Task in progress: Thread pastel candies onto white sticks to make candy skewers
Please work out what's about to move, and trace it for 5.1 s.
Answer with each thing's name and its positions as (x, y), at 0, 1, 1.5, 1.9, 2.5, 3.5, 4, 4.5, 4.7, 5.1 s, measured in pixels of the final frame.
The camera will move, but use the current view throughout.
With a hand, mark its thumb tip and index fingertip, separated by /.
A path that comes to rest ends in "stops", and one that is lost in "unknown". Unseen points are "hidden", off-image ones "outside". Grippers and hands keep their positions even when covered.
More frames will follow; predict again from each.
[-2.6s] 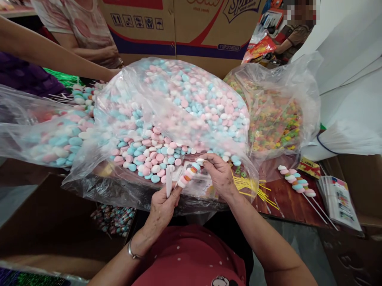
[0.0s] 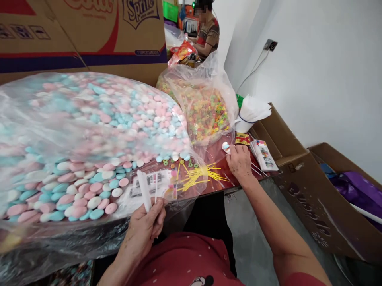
bunch of white sticks: (146, 191) (129, 192) (132, 200) (50, 225) (27, 231) (28, 230) (85, 216) (95, 203) (101, 200) (94, 200)
pastel candy skewer: hidden hidden (149, 190) (90, 199) (74, 207) (68, 210) (106, 195) (105, 194) (109, 194) (104, 193)
left hand: (164, 199)/(165, 206) (144, 198)/(147, 210) (143, 204)/(152, 218) (93, 214)/(101, 214) (73, 217)/(79, 221) (73, 219)/(80, 220) (95, 216)/(103, 222) (103, 211)/(106, 227) (102, 208)/(106, 225) (92, 211)/(96, 228)
right hand: (229, 154)/(228, 148) (143, 214)/(136, 198) (143, 191)/(151, 195) (126, 177)/(121, 179) (113, 182)/(110, 185) (108, 198)/(112, 199) (114, 179)/(121, 175) (112, 178)/(120, 173) (110, 181)/(119, 176) (109, 181)/(112, 173)

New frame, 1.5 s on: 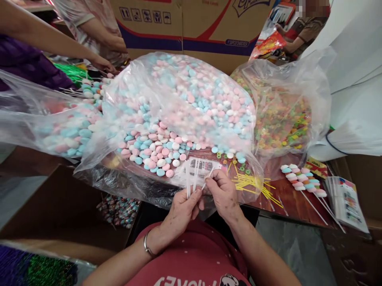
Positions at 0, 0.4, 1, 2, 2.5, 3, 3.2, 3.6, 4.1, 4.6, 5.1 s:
bunch of white sticks: (191, 180) (145, 171) (133, 168) (131, 167) (156, 174) (166, 168) (171, 168) (169, 166) (150, 164) (147, 175) (133, 179)
pastel candy skewer: (208, 179) (169, 165) (157, 165) (152, 165) (172, 165) (176, 165) (178, 166) (177, 165) (164, 166) (161, 167) (148, 180)
pack of gold twist ties: hidden hidden hidden hidden hidden outside outside outside outside (39, 56) (47, 45)
left hand: (201, 189)/(202, 205) (170, 178)/(170, 179) (157, 173)/(156, 177) (155, 173)/(155, 176) (164, 178)/(165, 185) (170, 177)/(167, 191) (171, 175)/(169, 189) (167, 174)/(164, 188) (161, 169)/(166, 175) (155, 176)/(155, 188) (142, 186)/(147, 195)
right hand: (204, 178)/(208, 184) (189, 158)/(184, 157) (177, 157)/(173, 158) (171, 168)/(171, 170) (182, 155)/(186, 154) (186, 154)/(190, 153) (184, 157)/(188, 155) (185, 157)/(185, 150) (171, 123)/(168, 108) (82, 64)/(65, 47) (111, 67)/(119, 66)

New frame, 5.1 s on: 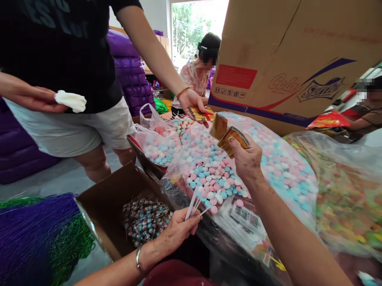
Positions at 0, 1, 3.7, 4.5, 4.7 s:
bunch of white sticks: (193, 204) (175, 183) (233, 216) (239, 226) (237, 226)
pastel candy skewer: (205, 211) (193, 188) (246, 225) (259, 241) (260, 238)
pack of gold twist ties: (229, 136) (205, 199) outside outside outside
left hand: (202, 215)/(198, 225) (192, 195)/(192, 196) (252, 241)/(243, 240) (247, 247)/(240, 261) (241, 248)/(236, 259)
right hand: (229, 136)/(227, 133) (208, 192)/(207, 187) outside (276, 239)/(268, 230) (277, 231)/(273, 227)

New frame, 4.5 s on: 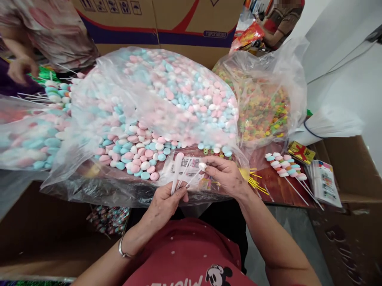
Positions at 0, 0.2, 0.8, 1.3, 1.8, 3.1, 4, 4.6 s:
bunch of white sticks: (177, 174) (177, 175) (131, 177) (134, 177) (158, 173) (162, 174) (163, 172) (165, 175)
pastel candy skewer: (194, 176) (196, 173) (154, 170) (156, 171) (170, 167) (173, 165) (177, 174) (177, 177)
left hand: (186, 187)/(185, 199) (182, 190)/(182, 200) (151, 182)/(153, 182) (151, 182)/(154, 183) (160, 184)/(162, 194) (168, 183)/(172, 188) (173, 180)/(172, 193) (175, 183)/(172, 198)
right hand: (203, 168)/(198, 163) (206, 160)/(205, 158) (182, 154)/(179, 154) (180, 157)/(178, 159) (178, 151)/(183, 149) (177, 165)/(170, 160) (208, 156)/(204, 154) (209, 157)/(208, 156)

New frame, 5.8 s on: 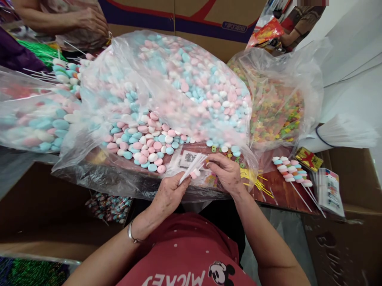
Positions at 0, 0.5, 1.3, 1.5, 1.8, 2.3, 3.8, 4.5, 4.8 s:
bunch of white sticks: (190, 169) (186, 167) (177, 171) (172, 170) (168, 169) (167, 168) (174, 162) (175, 167) (175, 166)
pastel candy skewer: (195, 173) (196, 171) (190, 174) (185, 173) (182, 171) (181, 170) (184, 162) (189, 162) (190, 161)
left hand: (190, 178)/(185, 192) (190, 177)/(185, 191) (186, 179)/(181, 195) (181, 179)/(178, 194) (178, 177)/(176, 190) (177, 177)/(175, 188) (177, 174)/(177, 183) (181, 175)/(182, 182) (181, 175)/(183, 181)
right hand: (207, 163)/(205, 160) (209, 162)/(207, 158) (211, 145)/(207, 144) (210, 145)/(207, 143) (197, 144)/(192, 141) (194, 144)/(188, 139) (193, 153)/(192, 149) (199, 148)/(200, 146) (198, 153)/(196, 149)

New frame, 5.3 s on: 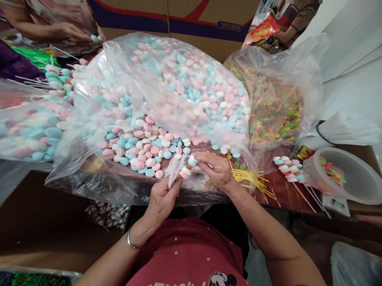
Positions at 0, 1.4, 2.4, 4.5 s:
bunch of white sticks: (174, 169) (183, 168) (174, 168) (181, 167)
pastel candy skewer: (189, 166) (204, 169) (197, 168) (198, 166)
left hand: (181, 180)/(181, 188) (203, 184)/(198, 185) (193, 183)/(191, 180) (194, 178)/(193, 179)
right hand: (199, 163)/(191, 160) (214, 171)/(211, 153) (264, 169)/(258, 161) (257, 141)/(253, 143)

